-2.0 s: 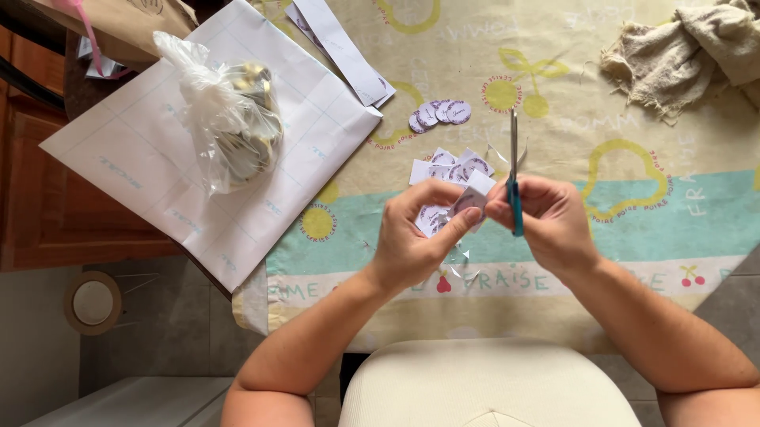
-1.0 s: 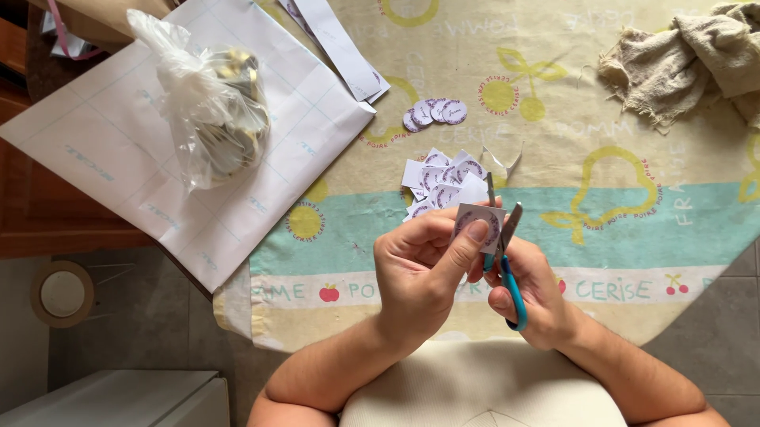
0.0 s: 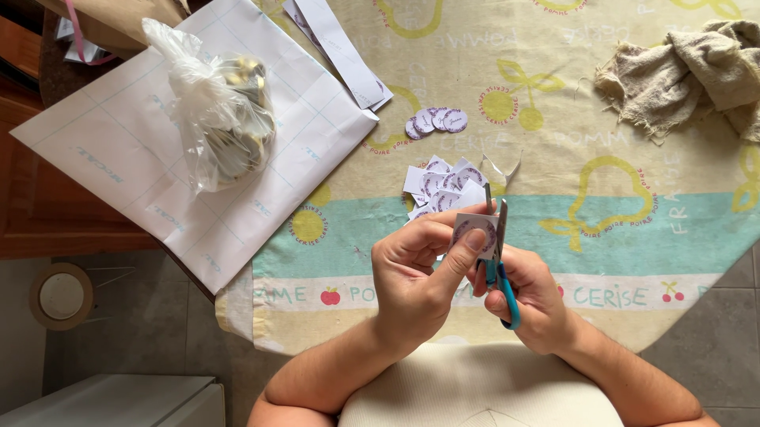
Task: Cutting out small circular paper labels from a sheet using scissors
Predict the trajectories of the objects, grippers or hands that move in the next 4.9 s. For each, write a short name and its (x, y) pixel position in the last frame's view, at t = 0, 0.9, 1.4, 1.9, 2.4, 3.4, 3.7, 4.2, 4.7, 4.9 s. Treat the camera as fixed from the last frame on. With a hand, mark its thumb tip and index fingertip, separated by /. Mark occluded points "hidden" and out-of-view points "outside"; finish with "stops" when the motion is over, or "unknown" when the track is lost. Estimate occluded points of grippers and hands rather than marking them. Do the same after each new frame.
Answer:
teal-handled scissors: (496, 257) (499, 264) (501, 268) (503, 271) (503, 271) (507, 266) stops
white paper label with purple wreath: (475, 236) (476, 247) (474, 251) (474, 256) (473, 256) (476, 250) stops
left hand: (479, 239)/(471, 260) (480, 250)/(469, 273) (480, 254)/(470, 277) (481, 260)/(467, 281) (481, 260)/(472, 280) (486, 255)/(477, 283) (484, 253)/(476, 285) (480, 253)/(470, 282) (479, 251)/(473, 269) (482, 253)/(476, 274)
right hand: (495, 297)/(482, 292) (499, 308)/(489, 298) (501, 314)/(489, 302) (504, 320)/(485, 297) (505, 321)/(494, 304) (505, 311)/(493, 296) (505, 314)/(492, 296) (502, 317)/(503, 301) (500, 315)/(489, 298) (504, 312)/(496, 293)

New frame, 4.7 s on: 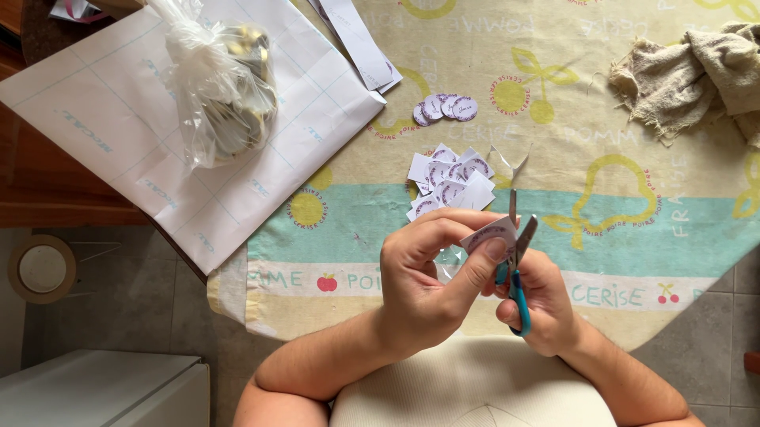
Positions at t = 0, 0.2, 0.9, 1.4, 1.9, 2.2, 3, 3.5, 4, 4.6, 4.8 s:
teal-handled scissors: (514, 261) (516, 261) (514, 264) (508, 249) (508, 246) (508, 246) (510, 251) (508, 249) (511, 252) stops
white paper label with purple wreath: (492, 241) (492, 242) (488, 247) (484, 227) (485, 226) (484, 228) (484, 231) (485, 231) (487, 235) stops
left hand: (497, 244)/(488, 263) (500, 246)/(492, 268) (498, 249)/(481, 271) (490, 233)/(482, 250) (491, 230)/(483, 258) (491, 234)/(483, 258) (490, 234)/(480, 251) (490, 234)/(479, 259) (491, 235)/(482, 260) stops
right hand: (509, 311)/(494, 292) (513, 308)/(501, 287) (514, 315)/(511, 301) (510, 296)/(497, 298) (507, 287)/(500, 291) (510, 291)/(504, 293) (510, 296)/(508, 297) (508, 291)/(497, 286) (509, 298)/(507, 295) (513, 303)/(520, 300) (513, 304)/(519, 299)

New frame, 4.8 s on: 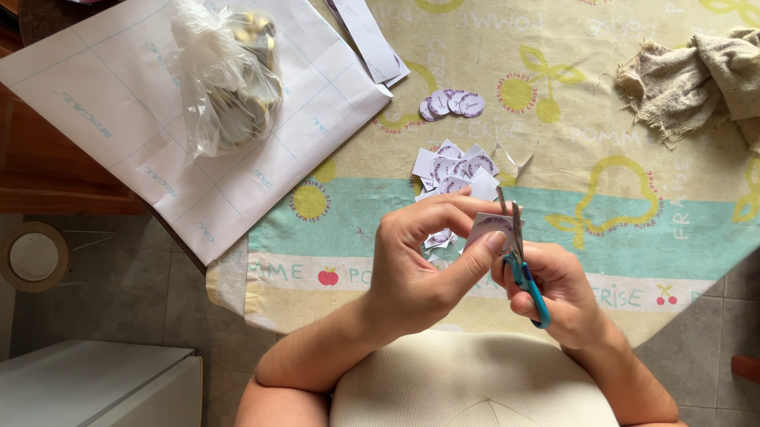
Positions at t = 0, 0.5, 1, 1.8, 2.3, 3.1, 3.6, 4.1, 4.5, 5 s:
teal-handled scissors: (517, 255) (521, 254) (520, 257) (521, 262) (521, 264) (511, 232) (515, 239) stops
white paper label with purple wreath: (492, 234) (498, 236) (494, 236) (493, 243) (495, 247) (497, 212) (507, 217) (502, 218) stops
left hand: (499, 237)/(484, 256) (510, 237)/(494, 263) (505, 239)/(480, 262) (505, 243)/(487, 266) (507, 249)/(489, 270) (504, 216)/(498, 233) (514, 220)/(504, 241) (510, 222)/(494, 241) (508, 218)/(492, 237) (508, 218)/(487, 241)
right hand: (519, 301)/(523, 297) (520, 299)/(504, 282) (522, 302)/(515, 295) (523, 309)/(513, 295) (527, 312)/(497, 278) (513, 277)/(499, 279) (523, 280)/(503, 278) (524, 282)/(508, 283) stops

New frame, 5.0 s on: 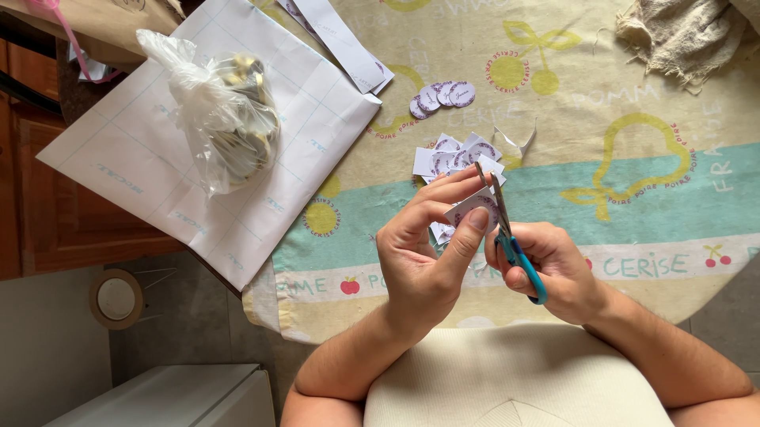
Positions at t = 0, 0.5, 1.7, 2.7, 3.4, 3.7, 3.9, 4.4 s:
left hand: (482, 214)/(465, 240) (480, 213)/(458, 241) (470, 210)/(449, 241) (483, 214)/(473, 241) (480, 216)/(471, 233) (477, 213)/(467, 233) stops

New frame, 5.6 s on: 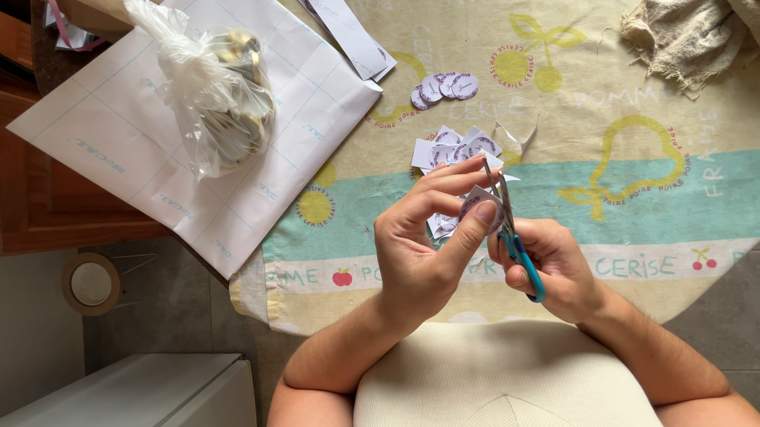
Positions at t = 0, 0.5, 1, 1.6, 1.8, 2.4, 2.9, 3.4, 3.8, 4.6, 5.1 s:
left hand: (490, 207)/(476, 229) (482, 204)/(474, 221) (488, 208)/(486, 220) (488, 210)/(486, 233) (486, 210)/(484, 233) (487, 209)/(486, 233) (487, 207)/(483, 238) (486, 208)/(476, 237) (491, 214)/(481, 243) (498, 222)/(488, 237) (493, 218)/(483, 233)
right hand: (514, 275)/(513, 270) (507, 275)/(517, 271) (510, 276)/(517, 272) (506, 275)/(491, 261) (503, 271)/(471, 237) (506, 274)/(472, 235) (503, 272)/(498, 262) (508, 275)/(504, 267) (513, 281)/(515, 272) stops

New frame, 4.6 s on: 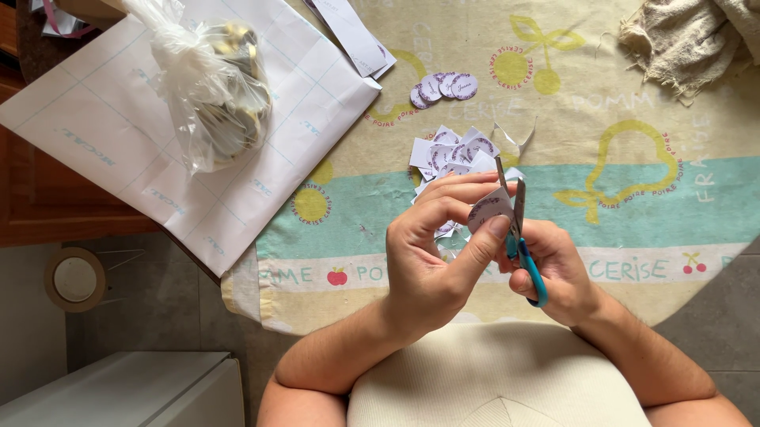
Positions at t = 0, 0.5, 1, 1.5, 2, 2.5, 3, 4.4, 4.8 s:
left hand: (501, 222)/(490, 237) (496, 218)/(485, 233) (502, 221)/(494, 244) (503, 220)/(491, 237) (497, 217)/(486, 235) (490, 213)/(483, 231) (484, 212)/(474, 230) (502, 221)/(492, 236) (495, 215)/(482, 234)

